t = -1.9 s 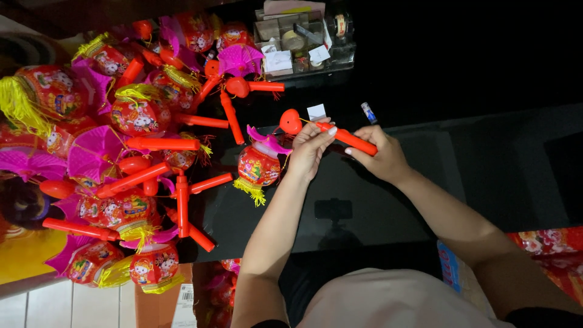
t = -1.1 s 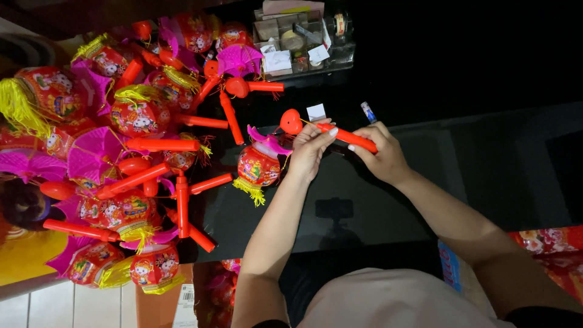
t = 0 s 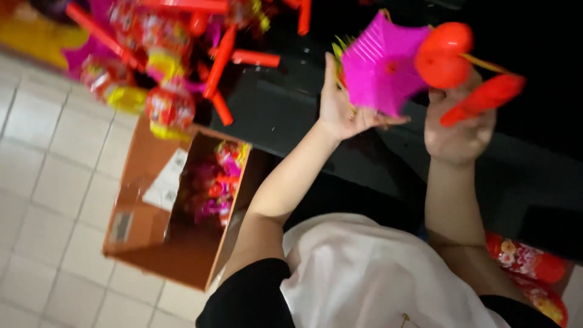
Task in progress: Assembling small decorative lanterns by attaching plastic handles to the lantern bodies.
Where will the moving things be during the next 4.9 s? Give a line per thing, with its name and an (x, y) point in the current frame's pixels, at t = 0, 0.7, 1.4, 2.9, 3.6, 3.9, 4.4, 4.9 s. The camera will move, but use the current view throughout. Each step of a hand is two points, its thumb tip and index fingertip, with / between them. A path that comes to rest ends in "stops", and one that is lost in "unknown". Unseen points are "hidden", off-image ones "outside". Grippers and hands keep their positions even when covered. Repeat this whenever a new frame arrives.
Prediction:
red lantern with pink roof and handle: (375, 67) (210, 188) (215, 163) stops
red lantern with pink roof and yellow tassel: hidden hidden hidden outside outside (331, 108) (359, 80) (360, 53)
red plastic handle tube: hidden hidden hidden hidden hidden (399, 61) (477, 87) (444, 88)
left hand: (326, 56)/(395, 60) (188, 197)/(209, 181) (247, 163)/(223, 154) outside outside (325, 15)/(334, 4) (342, 43)/(379, 55) (353, 29)/(367, 26)
right hand: (492, 101)/(472, 71) (243, 171)/(240, 149) (279, 133)/(273, 118) (357, 51)/(357, 41) (377, 47)/(425, 17) (373, 49)/(410, 8) (473, 70)/(477, 45) (461, 68)/(434, 59)

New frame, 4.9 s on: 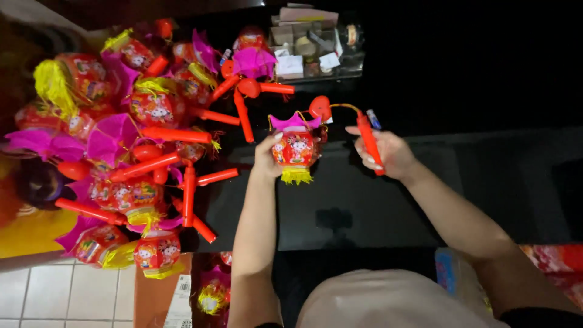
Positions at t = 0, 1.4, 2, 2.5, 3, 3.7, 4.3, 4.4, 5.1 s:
red lantern with pink roof and yellow tassel: (295, 149) (305, 151) (306, 151) (307, 153) (308, 150) (309, 168) (316, 163) (316, 161) (327, 168)
red plastic handle tube: (372, 149) (371, 151) (370, 153) (370, 151) (366, 151) (371, 157) (362, 162) (362, 161) (366, 154)
left hand: (281, 135)/(291, 127) (292, 147)/(302, 126) (292, 148)/(303, 126) (294, 150)/(304, 126) (295, 147)/(304, 121) (307, 162)/(298, 142) (322, 178)/(305, 168) (317, 179)/(298, 164) (325, 191)/(330, 187)
right hand: (374, 131)/(352, 131) (365, 139)/(354, 137) (364, 142)/(354, 140) (363, 142)/(356, 140) (359, 142)/(353, 137) (365, 141)/(359, 141) (355, 169)/(364, 158) (356, 166)/(365, 158) (358, 172)/(353, 167)

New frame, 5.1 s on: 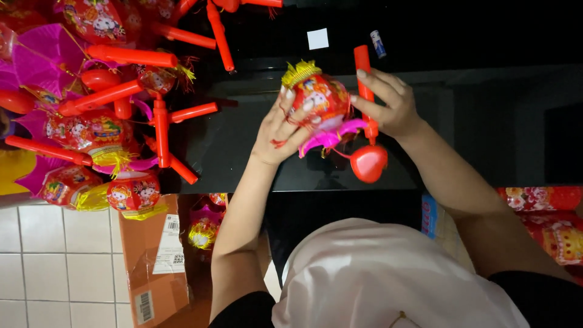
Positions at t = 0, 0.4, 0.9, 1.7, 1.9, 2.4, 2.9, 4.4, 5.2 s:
red lantern with pink roof and yellow tassel: (319, 100) (324, 96) (334, 98) (351, 77) (336, 87) (323, 71) (294, 67) (309, 76) (313, 65)
red plastic handle tube: (365, 84) (384, 105) (369, 81) (381, 81) (357, 98) (388, 75) (392, 72) (386, 72) (350, 73)
left hand: (315, 128)/(321, 123) (327, 130)/(308, 69) (313, 101)/(322, 79) (315, 89)/(319, 53) (344, 118)/(331, 61) (312, 76)/(313, 67) (269, 69)/(293, 59) (288, 75)/(300, 69) (286, 52)/(319, 55)
right hand: (355, 106)/(350, 99) (361, 106)/(360, 84) (362, 99)/(353, 71) (347, 106)/(369, 69) (333, 114)/(356, 71) (379, 72)/(375, 70) (405, 51)/(378, 62) (386, 62)/(373, 57) (383, 56)/(358, 71)

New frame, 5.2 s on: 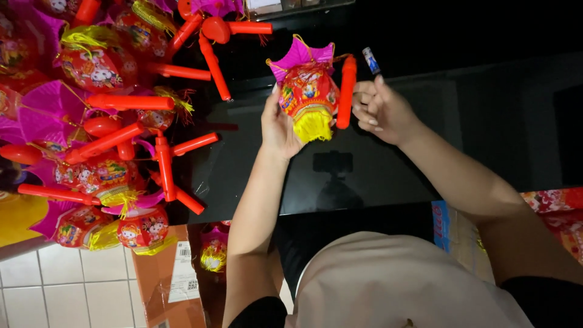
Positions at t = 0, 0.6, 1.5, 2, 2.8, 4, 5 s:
red lantern with pink roof and yellow tassel: (308, 93) (341, 179) (289, 116) (290, 124) (310, 119) (266, 135) (246, 129)
red plastic handle tube: (345, 97) (385, 80) (394, 127) (420, 77) (346, 108) (366, 97) (353, 89)
left hand: (280, 84)/(313, 83) (316, 172)/(354, 137) (249, 128)/(295, 104) (307, 155)/(281, 127) (286, 123)/(293, 112) (265, 127)/(255, 114) (332, 80)/(338, 68)
right hand: (378, 75)/(354, 90) (343, 114)/(355, 87) (394, 84)/(372, 89) (401, 103)/(407, 103) (340, 91)/(329, 89) (357, 93)/(347, 75) (350, 92)/(346, 87)

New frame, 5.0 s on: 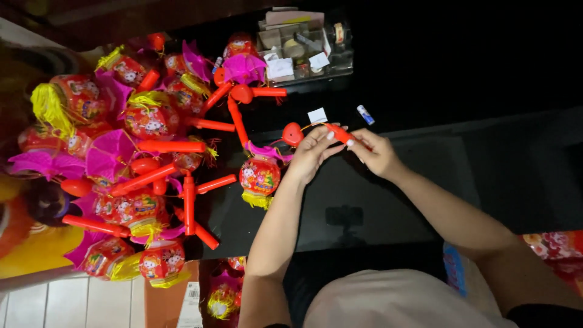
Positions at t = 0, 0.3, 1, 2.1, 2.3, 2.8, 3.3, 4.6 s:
red plastic handle tube: (352, 141) (351, 145) (349, 135) (350, 136) (349, 134) (348, 134) (344, 140) (338, 147)
left hand: (333, 134)/(339, 125) (334, 136)/(338, 125) (318, 129)/(319, 118) (315, 128)/(317, 119) (314, 128)/(316, 119) (315, 126)/(316, 119) (316, 126)/(315, 128) (341, 139)/(327, 138)
right hand: (349, 143)/(346, 140) (346, 149)/(341, 150) (352, 140)/(353, 130) (361, 139)/(355, 134) (355, 141)/(354, 130) (354, 140)/(352, 129) (354, 143)/(349, 134) (353, 113)/(351, 106)

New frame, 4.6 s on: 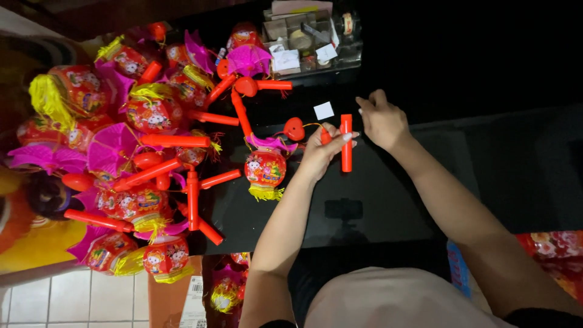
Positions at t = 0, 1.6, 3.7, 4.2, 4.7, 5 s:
red lantern with pink roof and yellow tassel: (265, 168) (265, 169) (286, 171) (270, 165) (267, 165) (265, 165)
red plastic handle tube: (346, 143) (349, 146) (352, 152) (341, 131) (332, 129) (336, 130)
blue and white battery: (220, 56) (220, 56) hidden (297, 45) (362, 91) (353, 102)
left hand: (350, 135)/(335, 134) (358, 151)/(337, 140) (355, 139)/(350, 117) (345, 130)/(330, 122) (336, 127)/(319, 127) (346, 125)/(326, 125)
right hand: (361, 108)/(359, 101) (371, 107)/(376, 99) unknown

